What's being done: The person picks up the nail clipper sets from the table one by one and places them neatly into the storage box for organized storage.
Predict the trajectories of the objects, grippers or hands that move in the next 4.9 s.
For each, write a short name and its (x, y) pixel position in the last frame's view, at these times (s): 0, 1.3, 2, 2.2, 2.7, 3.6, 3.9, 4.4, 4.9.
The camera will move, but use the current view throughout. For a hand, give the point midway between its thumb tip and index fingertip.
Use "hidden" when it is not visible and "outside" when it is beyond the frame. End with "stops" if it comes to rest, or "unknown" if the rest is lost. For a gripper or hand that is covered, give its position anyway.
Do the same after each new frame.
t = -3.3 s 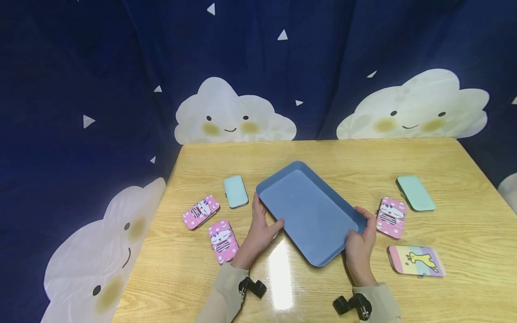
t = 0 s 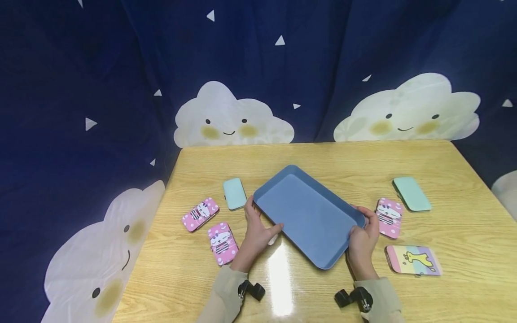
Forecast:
left hand: (269, 209) (263, 218) (258, 222) (257, 223) (258, 221) stops
right hand: (358, 222) (361, 207) (359, 202) (357, 199) (353, 195) (354, 207) stops

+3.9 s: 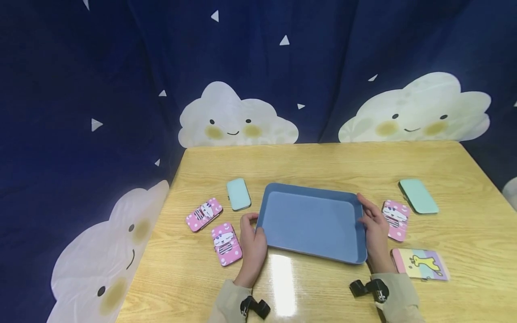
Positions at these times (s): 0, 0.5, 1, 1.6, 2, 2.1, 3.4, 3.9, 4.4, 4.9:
left hand: (261, 221) (263, 220) (263, 219) (260, 219) (260, 219) (260, 219) (242, 219) (239, 221) (238, 223) (237, 226)

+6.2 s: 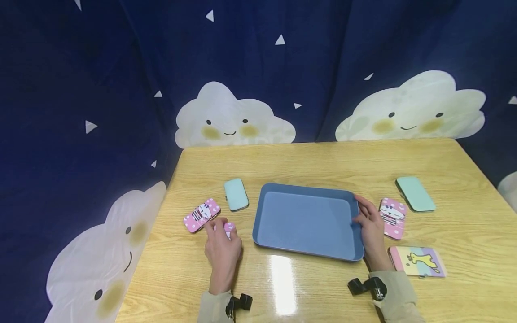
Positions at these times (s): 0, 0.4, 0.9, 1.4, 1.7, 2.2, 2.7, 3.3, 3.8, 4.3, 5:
pink polka-dot nail clipper case: (228, 241) (231, 242) (235, 242) (237, 238) (241, 238) (240, 238) (245, 237) (244, 236) (244, 235) (244, 233) (246, 230)

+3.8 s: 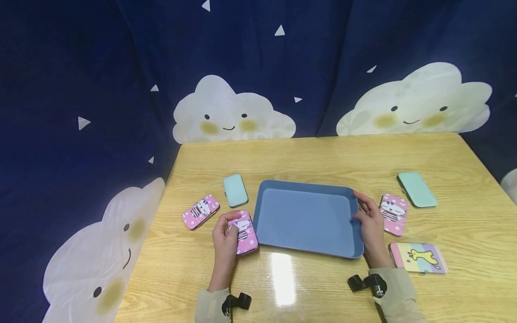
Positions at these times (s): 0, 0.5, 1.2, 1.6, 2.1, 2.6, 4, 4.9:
pink polka-dot nail clipper case: (243, 232) (244, 231) (246, 228) (248, 227) (256, 225) (261, 222) (269, 221) (270, 220)
left hand: (240, 222) (241, 221) (239, 218) (243, 217) (250, 215) (257, 213) (264, 215) (266, 215)

